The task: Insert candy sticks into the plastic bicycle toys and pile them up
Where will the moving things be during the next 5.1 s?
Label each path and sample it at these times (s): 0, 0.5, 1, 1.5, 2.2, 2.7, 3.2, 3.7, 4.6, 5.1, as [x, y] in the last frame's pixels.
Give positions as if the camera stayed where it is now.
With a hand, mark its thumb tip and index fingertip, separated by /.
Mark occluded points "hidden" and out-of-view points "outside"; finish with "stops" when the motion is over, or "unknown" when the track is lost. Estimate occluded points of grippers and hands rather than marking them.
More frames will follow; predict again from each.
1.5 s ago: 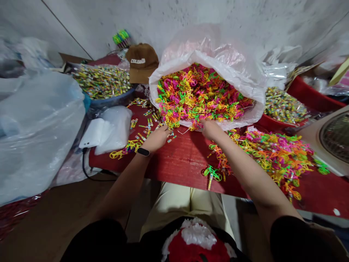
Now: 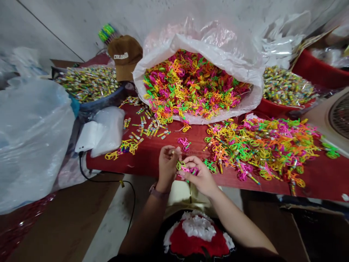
small bunch of candy sticks: [172, 153] [170, 155] [182, 173] [183, 178] [185, 184] [181, 177] [171, 163] [175, 166] [183, 170] [183, 172]
pink toy bicycle with lime wheel: [187, 169] [188, 165] [199, 174] [196, 172] [197, 178] [226, 147] hidden hidden hidden hidden
magenta toy bicycle: [184, 143] [184, 143] [184, 143] [184, 143] [184, 143] [184, 143] [179, 143] [174, 152] [185, 170] [185, 169]
left hand: [179, 147]/[173, 148] [180, 153]/[172, 149] [190, 170]/[191, 172] [191, 175]/[195, 176] [193, 180]/[198, 184] [190, 172]/[193, 165] [175, 165]/[177, 159] unknown
right hand: [180, 173]/[186, 163] [180, 166]/[187, 166] [192, 183]/[205, 179] [192, 166]/[200, 173] [191, 166]/[201, 177] [221, 145]/[233, 152] [187, 144]/[180, 140] [180, 156]/[179, 152] [183, 165]/[189, 170] [186, 164]/[192, 171]

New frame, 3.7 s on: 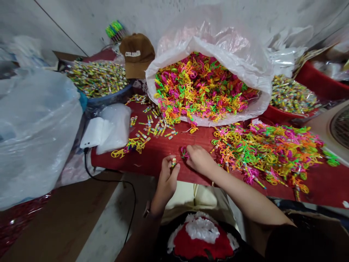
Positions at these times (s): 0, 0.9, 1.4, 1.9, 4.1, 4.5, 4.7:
small bunch of candy sticks: [185, 167] [194, 172] [195, 174] [195, 176] [186, 160] [194, 166] [199, 170]
magenta toy bicycle: [184, 153] [199, 172] [200, 171] [200, 173] hidden hidden hidden
green toy bicycle with yellow and pink wheels: hidden hidden hidden hidden [202, 156] [208, 160] [208, 160]
right hand: [189, 158]/[187, 153] [199, 167]/[202, 172] [203, 167]/[206, 174] [203, 171]/[206, 179] [198, 161]/[201, 154] [209, 162]/[210, 154] [209, 161]/[209, 154]

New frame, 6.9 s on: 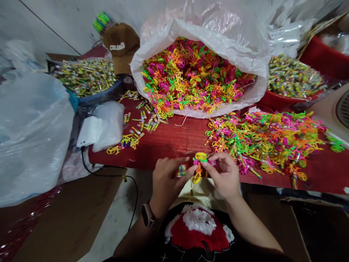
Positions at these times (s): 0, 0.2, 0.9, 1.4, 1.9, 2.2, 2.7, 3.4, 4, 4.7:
small bunch of candy sticks: [182, 171] [186, 172] [183, 169] [187, 203] [188, 204] [189, 203] [179, 197] [184, 178] [182, 176] [182, 177]
green toy bicycle with yellow and pink wheels: [204, 160] [203, 159] [198, 166] [198, 184] [200, 187] [199, 190] [211, 182] [207, 175] [203, 172] [200, 168]
orange toy bicycle with yellow and pink wheels: [197, 172] [197, 171] [195, 171] [189, 164] [184, 170] [185, 170] [199, 175] [196, 176] [194, 183] [191, 180]
left hand: [193, 168]/[189, 160] [197, 167]/[196, 166] [190, 168]/[193, 166] [185, 185]/[190, 173] [185, 188]/[192, 177] [186, 191]/[194, 181] [199, 187]/[194, 170] [203, 178]/[198, 176] [200, 179]/[197, 178] [196, 178]/[194, 177]
right hand: [204, 162]/[209, 160] [202, 161]/[209, 160] [203, 168]/[202, 169] [208, 178]/[208, 165] [199, 178]/[196, 168] [200, 180]/[197, 173] [209, 172]/[204, 165] [204, 165]/[203, 162] [198, 165]/[195, 157] [195, 162]/[194, 153]

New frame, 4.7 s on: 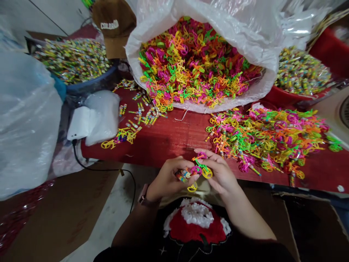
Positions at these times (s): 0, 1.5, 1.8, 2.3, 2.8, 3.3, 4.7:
small bunch of candy sticks: [183, 175] [183, 161] [185, 164] [189, 167] [196, 171] [183, 167] [180, 162]
green toy bicycle with yellow and pink wheels: [203, 167] [198, 159] [207, 158] [204, 164] [206, 160] [207, 149] hidden
orange toy bicycle with yellow and pink wheels: [193, 179] [180, 150] [176, 151] [176, 151] [176, 151] [176, 151] hidden
left hand: [198, 177]/[195, 176] [189, 161]/[190, 160] [192, 163]/[194, 165] [194, 168]/[193, 169] [198, 172]/[195, 181] [188, 162]/[191, 164] [181, 162]/[187, 159]
right hand: [198, 160]/[197, 151] [190, 167]/[193, 153] [209, 157]/[209, 159] [207, 161]/[208, 167] [210, 162]/[209, 170] [212, 146]/[212, 152] unknown

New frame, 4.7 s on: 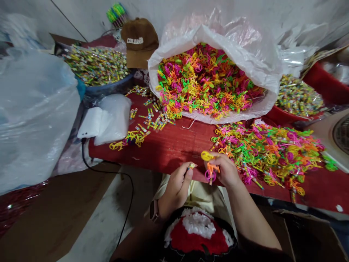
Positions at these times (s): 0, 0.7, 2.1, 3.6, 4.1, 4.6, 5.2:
small bunch of candy sticks: [189, 169] [198, 173] hidden hidden hidden hidden hidden
orange toy bicycle with yellow and pink wheels: hidden [204, 174] [254, 144] hidden hidden hidden hidden
handful of wrapped candy sticks: hidden hidden hidden [170, 129] [166, 142] [160, 139] [161, 153]
orange toy bicycle with yellow wheels and green handlebar: hidden hidden hidden hidden hidden [201, 108] [191, 128]
left hand: [191, 169]/[195, 166] [195, 175]/[202, 172] [217, 185]/[214, 165] [171, 132]/[169, 129] [166, 147]/[166, 145] [164, 142]/[159, 140] [168, 150]/[164, 149]

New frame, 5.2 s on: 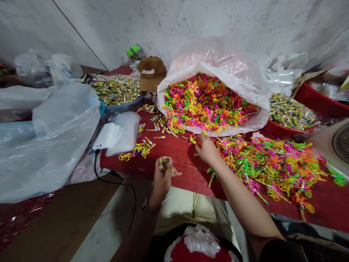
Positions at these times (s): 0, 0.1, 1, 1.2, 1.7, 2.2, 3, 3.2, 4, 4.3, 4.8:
handful of wrapped candy sticks: [165, 164] [169, 166] [200, 188] [201, 189] [201, 197] [208, 212] [193, 188] [185, 181] [190, 181] [195, 185] [197, 189]
yellow toy bicycle with lime wheel: [203, 138] [204, 141] [220, 175] [217, 177] [217, 178] [217, 182] [254, 152] [281, 149] hidden hidden hidden
green toy bicycle with yellow wheel: [197, 154] [200, 164] [200, 164] [200, 164] [200, 164] [200, 164] [200, 164] [200, 164] [206, 174] [210, 180] [212, 184]
left hand: [171, 160]/[168, 160] [176, 163]/[173, 163] [209, 189]/[208, 183] [211, 190]/[209, 184] [207, 192]/[208, 192] [210, 203]/[213, 206] [201, 186]/[198, 183] [197, 177]/[189, 177] [200, 179]/[198, 178] [203, 184]/[203, 180] [202, 189]/[206, 183]
right hand: [197, 144]/[197, 137] [197, 147]/[198, 141] [226, 173]/[224, 182] [224, 174]/[220, 185] [223, 179]/[222, 188] [222, 181]/[221, 190] [254, 151]/[252, 156] [261, 145]/[268, 143] [205, 170]/[210, 173] [208, 178]/[214, 182] [209, 180]/[217, 186]

